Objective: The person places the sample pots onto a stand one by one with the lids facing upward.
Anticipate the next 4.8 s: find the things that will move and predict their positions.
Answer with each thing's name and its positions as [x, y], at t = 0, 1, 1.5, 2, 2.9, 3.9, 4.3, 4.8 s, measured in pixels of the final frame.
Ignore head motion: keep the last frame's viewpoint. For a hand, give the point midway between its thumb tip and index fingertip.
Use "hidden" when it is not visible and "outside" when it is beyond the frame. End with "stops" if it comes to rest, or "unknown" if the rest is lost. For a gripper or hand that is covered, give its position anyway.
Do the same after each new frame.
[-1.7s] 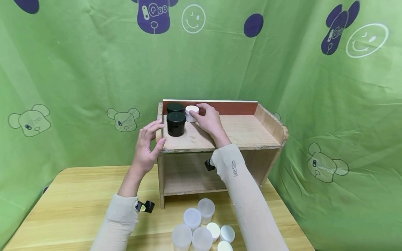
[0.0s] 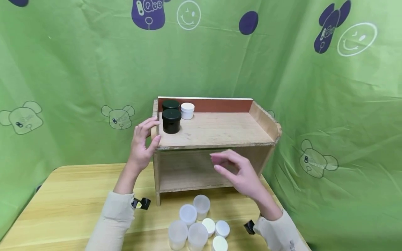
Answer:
small white sample pot: [222, 229] [222, 229] [222, 229] [221, 228] [225, 207] [224, 179] [219, 158] [208, 127]
right hand: [223, 161] [234, 214] [234, 225] [232, 226] [237, 204] [236, 177] [231, 155] [219, 124]

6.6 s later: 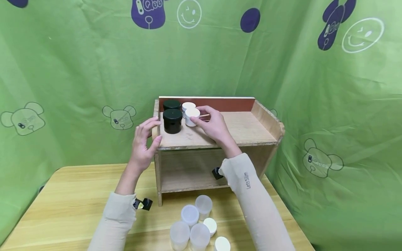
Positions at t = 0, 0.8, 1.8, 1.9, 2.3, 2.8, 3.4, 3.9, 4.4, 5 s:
right hand: [203, 114] [202, 114] [203, 113] [204, 112] [210, 112] [223, 134] [235, 193] [234, 231] [232, 242] [232, 237]

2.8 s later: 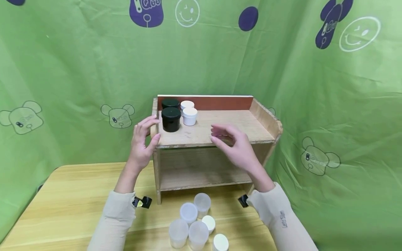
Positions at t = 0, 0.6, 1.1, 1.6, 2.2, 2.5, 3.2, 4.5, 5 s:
small white sample pot: [220, 243] [220, 243] [220, 243] [220, 243] [220, 239] [222, 232] [220, 215] [219, 164] [217, 135]
right hand: [221, 133] [234, 191] [232, 229] [230, 239] [230, 235] [232, 228] [231, 211] [230, 160] [228, 133]

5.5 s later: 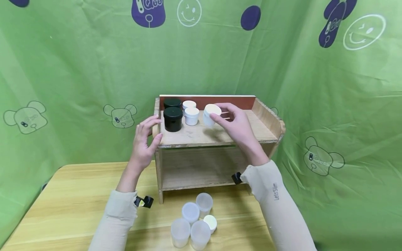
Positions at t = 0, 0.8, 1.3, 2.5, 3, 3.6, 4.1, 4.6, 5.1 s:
small white sample pot: [212, 115] [207, 103] [205, 105] [203, 108] stops
right hand: [222, 111] [217, 99] [215, 102] [214, 104] [213, 104] [214, 104] [219, 98] [222, 100] [218, 119]

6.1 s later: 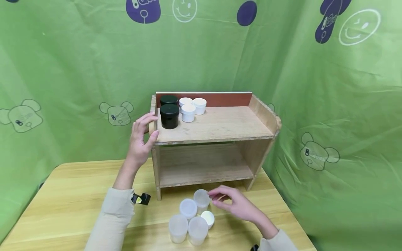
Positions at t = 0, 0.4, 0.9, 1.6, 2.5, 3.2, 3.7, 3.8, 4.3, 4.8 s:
small white sample pot: [208, 220] [208, 220] [207, 220] [209, 217] [215, 205] [217, 186] [215, 167] [215, 162] [219, 138] [218, 121]
right hand: [220, 197] [220, 212] [217, 218] [218, 216] [226, 201] [227, 182] [226, 164] [227, 159] [231, 136] [229, 117]

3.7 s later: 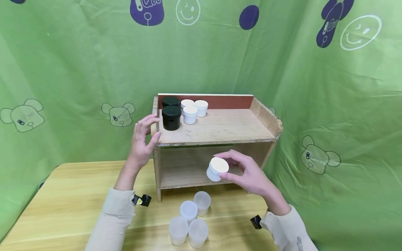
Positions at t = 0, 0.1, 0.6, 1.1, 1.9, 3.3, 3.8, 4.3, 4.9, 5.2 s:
small white sample pot: [217, 169] [217, 164] [222, 140] [221, 123] [213, 113] [206, 114] stops
right hand: [228, 166] [229, 161] [233, 138] [231, 119] [222, 111] [215, 111] stops

